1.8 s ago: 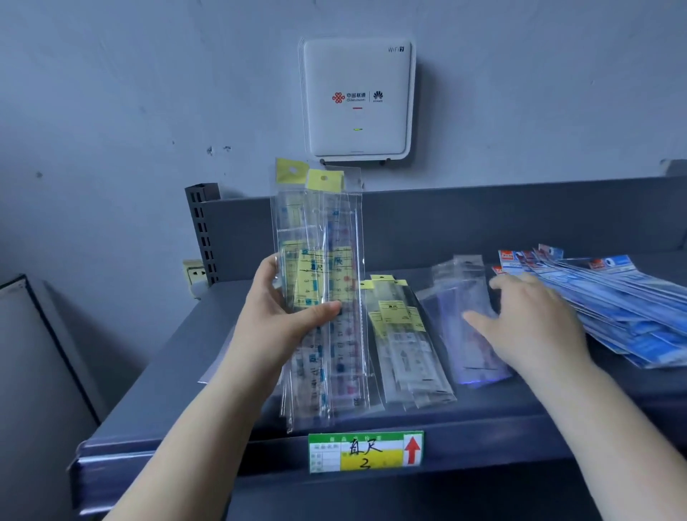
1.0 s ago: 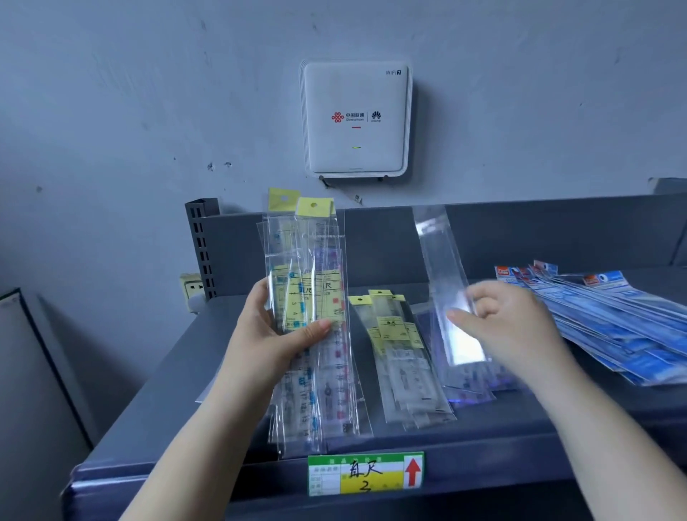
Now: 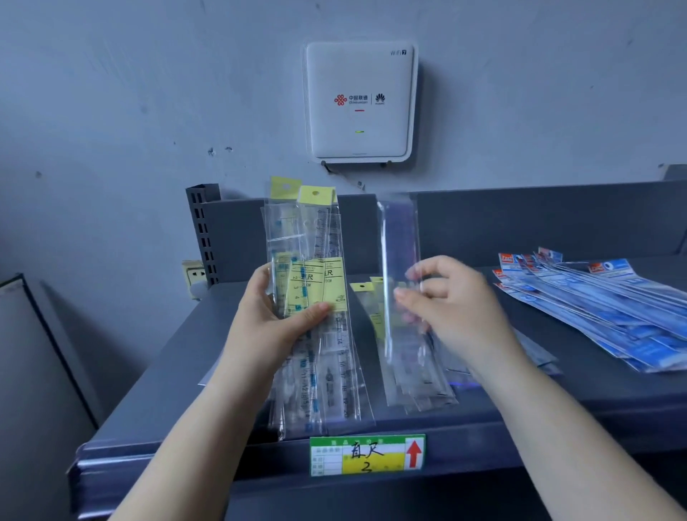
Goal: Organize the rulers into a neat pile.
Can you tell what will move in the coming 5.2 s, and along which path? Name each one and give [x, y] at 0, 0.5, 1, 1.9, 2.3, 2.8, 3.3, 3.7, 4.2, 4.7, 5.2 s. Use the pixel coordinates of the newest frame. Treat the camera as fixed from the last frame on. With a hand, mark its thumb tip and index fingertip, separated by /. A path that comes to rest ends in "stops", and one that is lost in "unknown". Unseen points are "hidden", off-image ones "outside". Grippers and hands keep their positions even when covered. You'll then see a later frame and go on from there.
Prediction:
bunch of mixed packaged rulers: [311, 308] [314, 306] [316, 302] [322, 304] [308, 304] [309, 301] [312, 297] [301, 300] [305, 298] [301, 296] [307, 295]
purple ruler in clear sleeve: [400, 279] [460, 340] hidden hidden hidden hidden hidden hidden hidden hidden hidden
clear ruler with blue markings: hidden hidden [324, 313] [460, 323] hidden hidden hidden hidden hidden hidden hidden
yellow-labeled ruler: hidden hidden hidden [322, 307] [336, 292] [404, 273] hidden hidden hidden hidden hidden
yellow-labeled ruler: hidden hidden hidden hidden hidden [334, 301] [341, 298] [403, 278] hidden hidden hidden
purple ruler in clear sleeve: hidden hidden hidden hidden hidden hidden hidden [331, 318] [337, 320] [449, 268] hidden
right hand: [392, 290]/[406, 283] [412, 299]/[428, 280] [292, 337]/[329, 304] [445, 298]/[462, 277] [306, 326]/[332, 299] [388, 297]/[391, 293] [328, 325]/[343, 306] [387, 300]/[396, 291] [318, 330]/[344, 311] [440, 271]/[446, 268] [368, 311]/[382, 295]

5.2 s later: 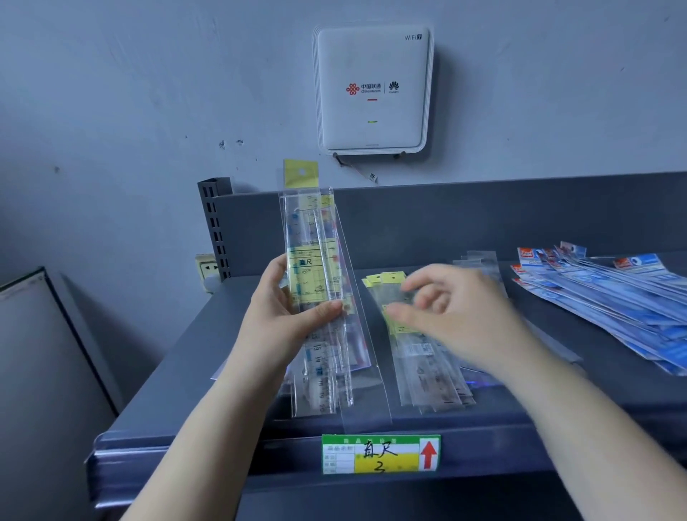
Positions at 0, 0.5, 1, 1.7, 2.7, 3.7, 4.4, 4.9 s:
bunch of mixed packaged rulers: [318, 290] [312, 290] [312, 290] [337, 290] [346, 288] [410, 330] hidden hidden
purple ruler in clear sleeve: hidden [388, 260] [541, 254] [490, 310] hidden hidden hidden hidden
left hand: [341, 307]/[321, 256] [336, 305]/[313, 259] [337, 300]/[320, 257] [367, 301]/[345, 260] [357, 294]/[343, 261] [342, 281]/[335, 255] [238, 296]/[248, 297] [238, 273]/[256, 305]
right hand: [380, 308]/[394, 291] [376, 284]/[387, 283] [514, 257]/[508, 252] [337, 336]/[361, 301] [330, 322]/[356, 302] [403, 329]/[411, 285] [320, 290]/[317, 291] [334, 267]/[335, 291]

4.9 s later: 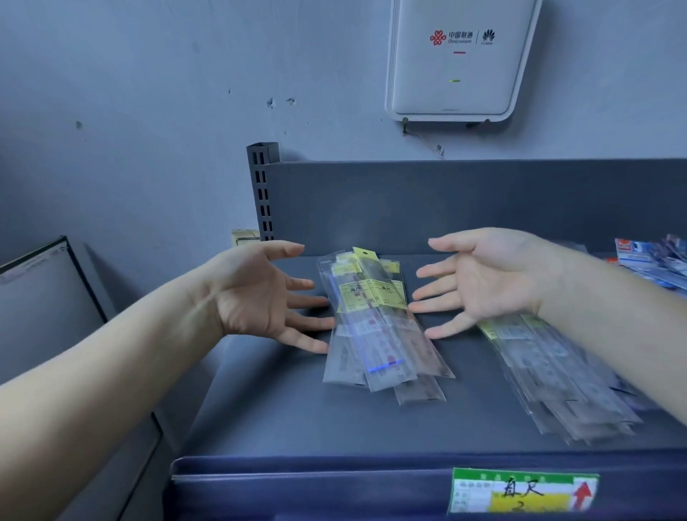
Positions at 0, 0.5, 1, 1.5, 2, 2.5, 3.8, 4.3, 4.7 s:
bunch of mixed packaged rulers: [374, 322] [378, 320] [375, 321] [377, 310] [397, 274] [367, 282] [392, 295] [402, 295] [394, 294]
yellow-labeled ruler: hidden hidden hidden hidden [433, 262] [541, 279] [528, 349] hidden hidden
purple ruler in clear sleeve: hidden hidden hidden hidden hidden [429, 284] [601, 255] outside hidden
yellow-labeled ruler: hidden hidden hidden hidden hidden hidden [426, 312] [439, 314] [469, 299]
left hand: [307, 256]/[319, 292] [342, 251]/[365, 296] [357, 258]/[373, 289] [394, 296]/[397, 280] [429, 288]/[402, 214] [434, 311]/[394, 216] [451, 335]/[408, 240] [462, 334]/[417, 241] [462, 337]/[414, 244]
right hand: [421, 254]/[411, 280] [417, 245]/[408, 285] [407, 244]/[399, 291] [402, 249]/[386, 284] [431, 264]/[434, 235] [542, 265]/[546, 235] [580, 300]/[594, 274] [490, 339]/[507, 284] [457, 331]/[478, 298]

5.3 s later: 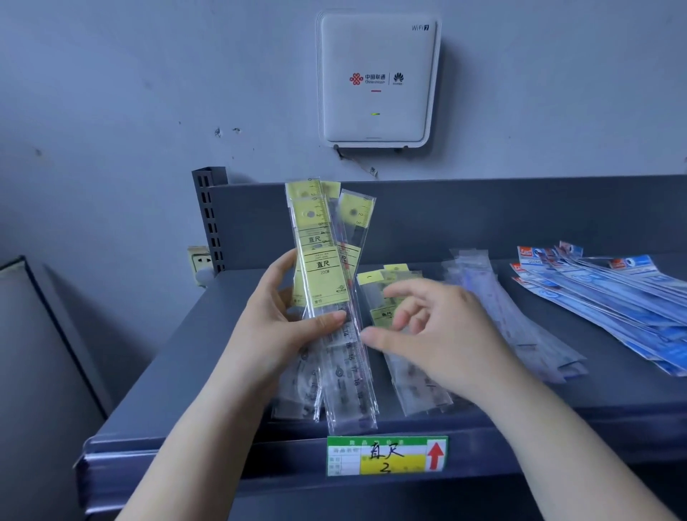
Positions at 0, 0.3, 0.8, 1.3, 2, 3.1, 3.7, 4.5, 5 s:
yellow-labeled ruler: [333, 312] [346, 289] [424, 330] hidden hidden hidden hidden hidden hidden
yellow-labeled ruler: hidden hidden [323, 281] [329, 273] [413, 317] [413, 327] hidden hidden hidden
purple ruler in clear sleeve: hidden hidden hidden hidden [330, 300] [480, 312] [477, 309] hidden hidden
yellow-labeled ruler: hidden hidden hidden hidden [331, 294] [338, 291] [348, 277] [366, 280] [418, 337]
left hand: [350, 327]/[317, 252] [350, 319]/[314, 251] [341, 326]/[314, 251] [342, 318]/[311, 250] [342, 322]/[309, 251] [348, 325]/[321, 247] [331, 297]/[308, 245] [341, 307]/[318, 243] [337, 303]/[315, 242]
right hand: [354, 328]/[372, 280] [331, 326]/[356, 295] [398, 333]/[423, 297] [324, 322]/[346, 288] [395, 337]/[423, 293] [471, 312]/[489, 296] [326, 319]/[347, 292] [358, 295]/[365, 293] [410, 305]/[416, 283]

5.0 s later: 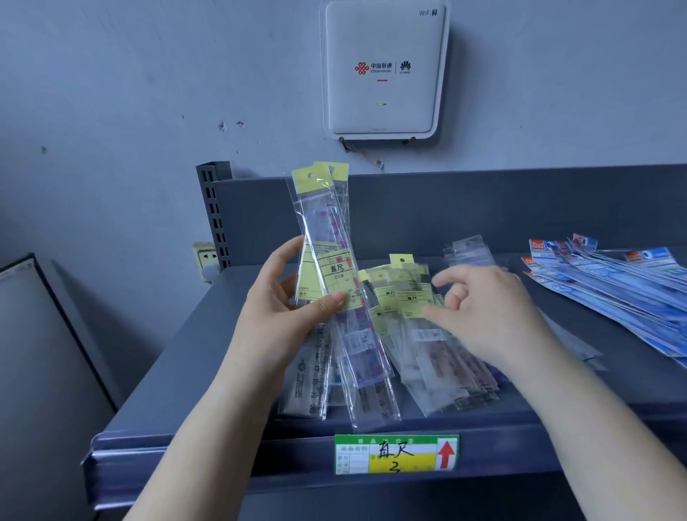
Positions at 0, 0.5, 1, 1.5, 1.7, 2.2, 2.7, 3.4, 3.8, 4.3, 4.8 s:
bunch of mixed packaged rulers: [333, 292] [332, 289] [330, 289] [333, 293] [321, 295] [321, 292] [324, 292] [329, 292] [330, 291] [331, 296] [313, 279]
purple ruler in clear sleeve: [341, 290] [362, 265] [511, 298] [503, 306] hidden hidden hidden hidden hidden hidden hidden
yellow-labeled ruler: hidden hidden [340, 290] [344, 291] [376, 265] hidden hidden hidden hidden hidden hidden
yellow-labeled ruler: hidden hidden hidden hidden [317, 294] [321, 290] [351, 268] hidden hidden hidden hidden
clear ruler with blue markings: hidden hidden hidden hidden hidden hidden hidden [340, 287] [406, 246] hidden hidden
clear ruler in clear sleeve: hidden hidden hidden hidden hidden hidden hidden hidden hidden [340, 298] [388, 263]
left hand: [344, 299]/[321, 236] [346, 305]/[322, 235] [346, 302]/[320, 237] [346, 305]/[323, 240] [339, 298]/[318, 238] [342, 298]/[311, 236] [331, 289]/[310, 233] [344, 295]/[310, 233] [333, 290]/[318, 241] [344, 292]/[321, 252] [332, 278]/[328, 250]
right hand: [419, 300]/[425, 278] [356, 305]/[366, 298] [504, 306]/[528, 301] [335, 331]/[356, 298] [362, 300]/[376, 281] [371, 309]/[393, 278] [337, 307]/[348, 289] [333, 332]/[355, 299] [400, 279]/[418, 276] [459, 282]/[474, 275] [381, 289]/[395, 291]

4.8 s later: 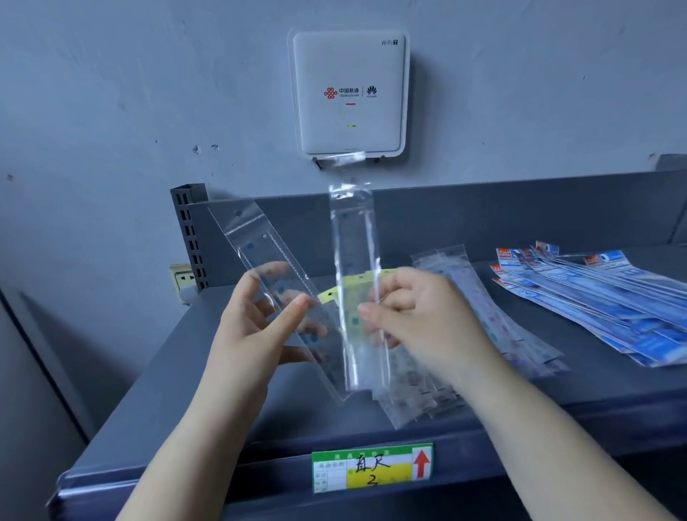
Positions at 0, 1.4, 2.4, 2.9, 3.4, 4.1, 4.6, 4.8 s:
stack of yellow-labeled rulers: [399, 354] [399, 354] [322, 344] [336, 344] [343, 330] [323, 223] [312, 239] [320, 233]
left hand: [306, 296]/[302, 270] [337, 316]/[333, 301] [264, 294]/[278, 309] [298, 286]/[312, 315] [326, 311]/[339, 299] [329, 213]/[310, 188] [308, 215]/[322, 210] [249, 208]/[247, 201]
right hand: [354, 305]/[367, 306] [431, 294]/[417, 282] [352, 273]/[358, 301] [344, 279]/[342, 315] [334, 302]/[318, 297] [318, 257]/[339, 200] [302, 279]/[314, 234] [322, 270]/[330, 229]

